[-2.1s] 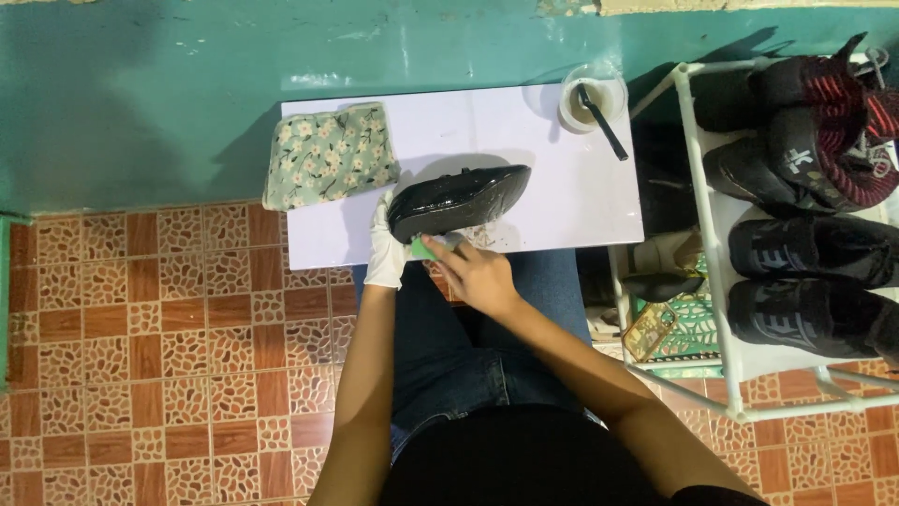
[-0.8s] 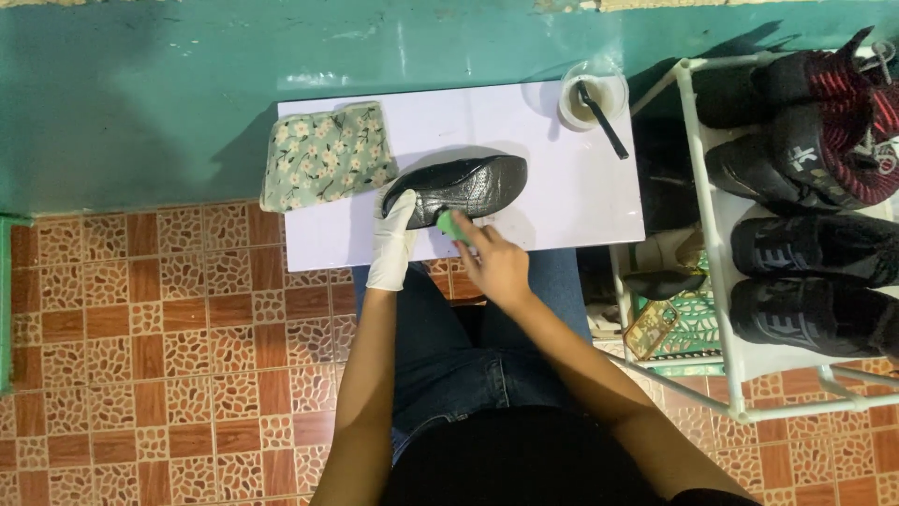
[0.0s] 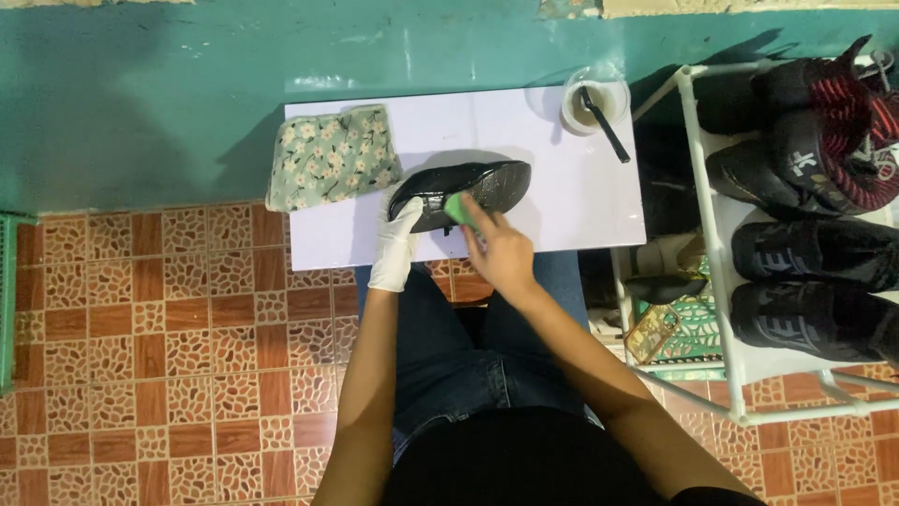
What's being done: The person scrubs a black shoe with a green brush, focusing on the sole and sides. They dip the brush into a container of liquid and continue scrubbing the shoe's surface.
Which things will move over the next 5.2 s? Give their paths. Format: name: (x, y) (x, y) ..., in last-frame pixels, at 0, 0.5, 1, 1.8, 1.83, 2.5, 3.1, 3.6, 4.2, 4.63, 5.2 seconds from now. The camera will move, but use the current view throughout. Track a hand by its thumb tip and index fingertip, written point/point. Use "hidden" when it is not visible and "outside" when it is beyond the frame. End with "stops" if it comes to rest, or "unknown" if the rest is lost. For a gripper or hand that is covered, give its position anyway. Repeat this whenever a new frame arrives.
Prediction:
green scrub brush: (462, 212) (446, 222) (450, 214) (483, 220) (482, 220) (494, 219) (486, 222) (498, 202) (503, 206) (513, 190) (506, 198)
left hand: (422, 202)/(404, 191) (423, 205)/(405, 191) (433, 204)/(416, 187) (434, 202)/(416, 185) (434, 201)/(416, 185) (429, 200)/(410, 186) (437, 203)/(414, 186) (443, 208)/(424, 192) (441, 206)/(424, 192) (447, 207)/(428, 193) (435, 196)/(420, 186)
right hand: (466, 231)/(460, 199) (452, 239)/(444, 210) (457, 230)/(450, 198) (486, 234)/(479, 205) (487, 234)/(480, 205) (495, 234)/(493, 202) (489, 235)/(487, 202) (497, 218)/(501, 184) (501, 220)/(505, 185) (509, 202)/(517, 166) (503, 212)/(508, 180)

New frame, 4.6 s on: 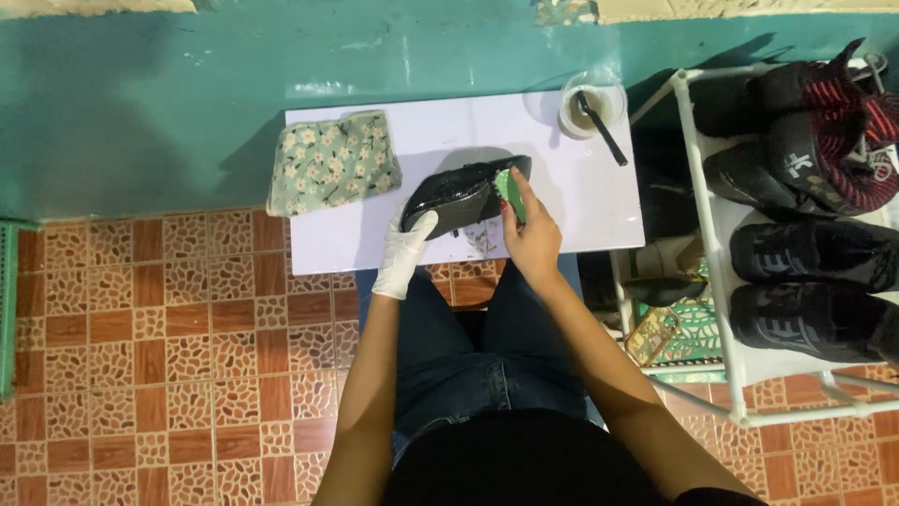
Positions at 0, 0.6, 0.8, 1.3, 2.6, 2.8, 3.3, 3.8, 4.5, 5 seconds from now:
green scrub brush: (511, 194) (504, 201) (483, 226) (491, 223) (498, 208) (512, 177) (511, 203) (516, 192) (519, 190) (530, 158)
left hand: (446, 211)/(427, 198) (434, 200)/(419, 190) (431, 202)/(416, 192) (436, 213)/(417, 191) (446, 205)/(426, 197) (444, 203)/(420, 198) (445, 191)/(415, 197) (439, 193)/(420, 194) stops
right hand: (508, 206)/(514, 170) (502, 216)/(506, 183) (485, 238)/(483, 206) (491, 237)/(491, 204) (501, 222)/(502, 188) (509, 191)/(514, 158) (511, 217)/(514, 184) (514, 207)/(519, 174) (516, 206)/(521, 175) (529, 172)/(532, 145)

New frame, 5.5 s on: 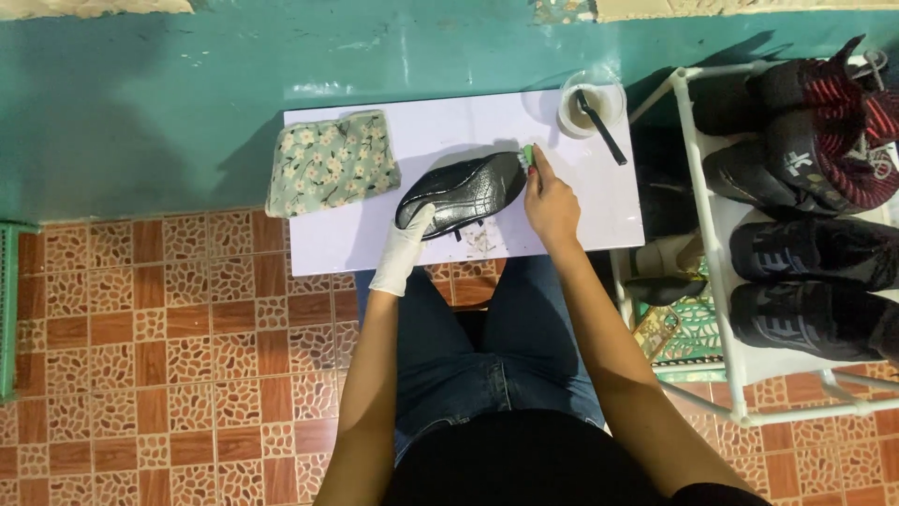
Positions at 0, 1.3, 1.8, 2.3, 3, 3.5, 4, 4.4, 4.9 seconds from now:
green scrub brush: (530, 163) (537, 182) (595, 89) (579, 99) (626, 58) (670, 18) (637, 40) (618, 80) (601, 111)
right hand: (531, 175)/(532, 149) (540, 163)/(524, 152) (591, 102)/(608, 85) (577, 110)/(586, 91) (644, 59)/(637, 64) (682, 44)/(685, 12) (647, 64)/(663, 20) (618, 95)/(634, 62) (602, 142)/(604, 109)

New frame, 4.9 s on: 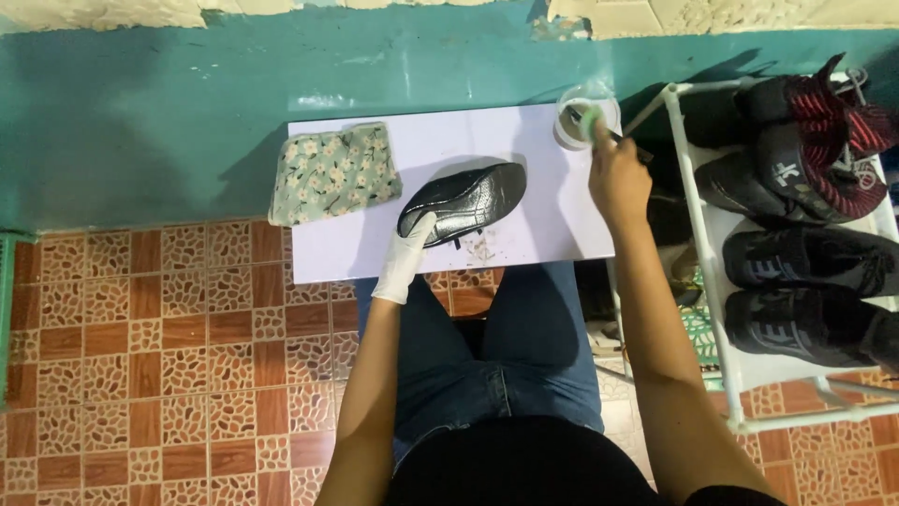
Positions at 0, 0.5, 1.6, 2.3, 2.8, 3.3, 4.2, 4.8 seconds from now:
black buckled shoe: (462, 202) (463, 202) (462, 204) (456, 202) (462, 194) (456, 195) (445, 197) (438, 201)
green scrub brush: (596, 128) (597, 138) (543, 190) (496, 218) (506, 209) (522, 195) (515, 187) (499, 194)
left hand: (442, 212)/(427, 204) (445, 202)/(424, 201) (436, 208)/(422, 207) (419, 203)/(409, 205) (467, 214)/(440, 173) (479, 227)/(453, 165) (465, 226)/(442, 168) (450, 197)/(442, 165)
right hand: (597, 157)/(599, 126) (602, 170)/(601, 133) (545, 215)/(543, 185) (509, 242)/(500, 218) (519, 233)/(510, 208) (531, 217)/(525, 193) (524, 208)/(517, 183) (510, 209)/(502, 185)

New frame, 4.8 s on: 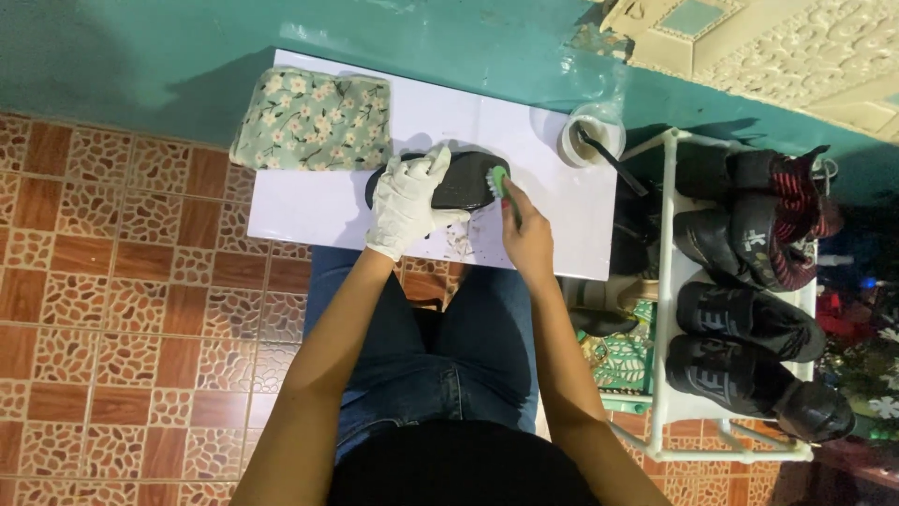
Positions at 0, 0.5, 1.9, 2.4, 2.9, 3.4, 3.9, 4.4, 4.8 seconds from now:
black buckled shoe: (441, 181) (442, 182) (442, 184) (440, 185) (442, 183) (443, 186) (459, 177) stops
green scrub brush: (503, 188) (511, 178) (522, 167) (523, 190) (502, 212) (531, 215) (468, 228) (456, 237) (467, 223)
left hand: (454, 179)/(456, 144) (473, 170)/(447, 153) (467, 204)/(445, 161) (467, 199)/(445, 160) (458, 220)/(449, 153) (433, 219)/(399, 147) (451, 209)/(430, 179) (445, 234)/(438, 190) (437, 229)/(428, 184)
right hand: (511, 207)/(508, 179) (521, 194)/(516, 169) (521, 182)/(522, 164) (520, 207)/(528, 191) (505, 228)/(513, 209) (535, 226)/(544, 211) (473, 247)/(481, 219) (460, 250)/(467, 223) (465, 242)/(474, 219)

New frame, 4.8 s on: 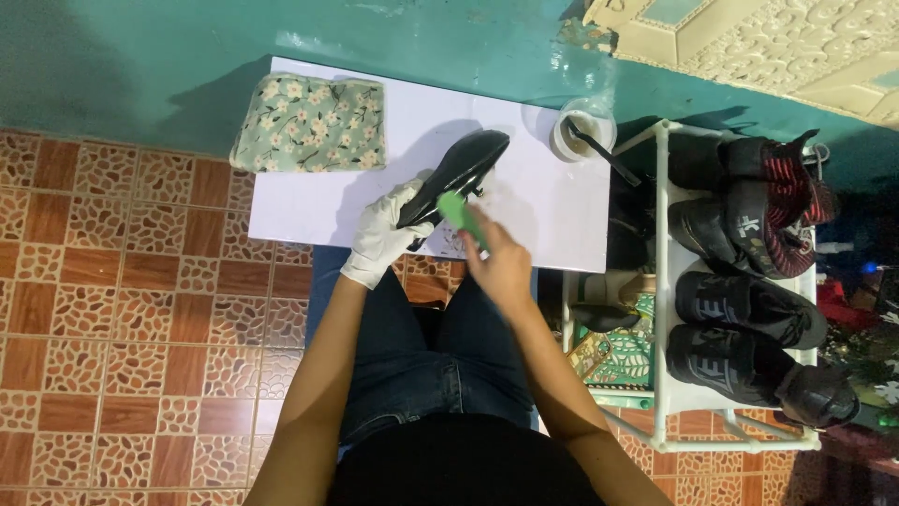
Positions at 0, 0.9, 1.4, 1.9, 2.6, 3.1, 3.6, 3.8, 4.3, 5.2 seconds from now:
black buckled shoe: (454, 177) (452, 182) (451, 181) (452, 185) (451, 188) (451, 189) (453, 191) (453, 195) (449, 198) (448, 189)
green scrub brush: (461, 216) (465, 212) (455, 218) (457, 221) (513, 183) (502, 186) (503, 183) (527, 175) (529, 173) (515, 184)
left hand: (432, 224)/(423, 181) (423, 219)/(418, 184) (419, 218)/(412, 194) (422, 219)/(414, 188) (429, 217)/(419, 187) (422, 220)/(414, 195) (425, 221)/(422, 190) (427, 224)/(424, 189) (414, 208)/(409, 194) (410, 201)/(407, 185)
right hand: (460, 235)/(468, 212) (460, 230)/(470, 210) (460, 232)/(466, 207) (460, 230)/(465, 208) (513, 196)/(521, 178) (501, 200)/(509, 179) (507, 194)/(514, 174) (525, 188)/(531, 172) (526, 190)/(535, 170) (509, 200)/(519, 177)

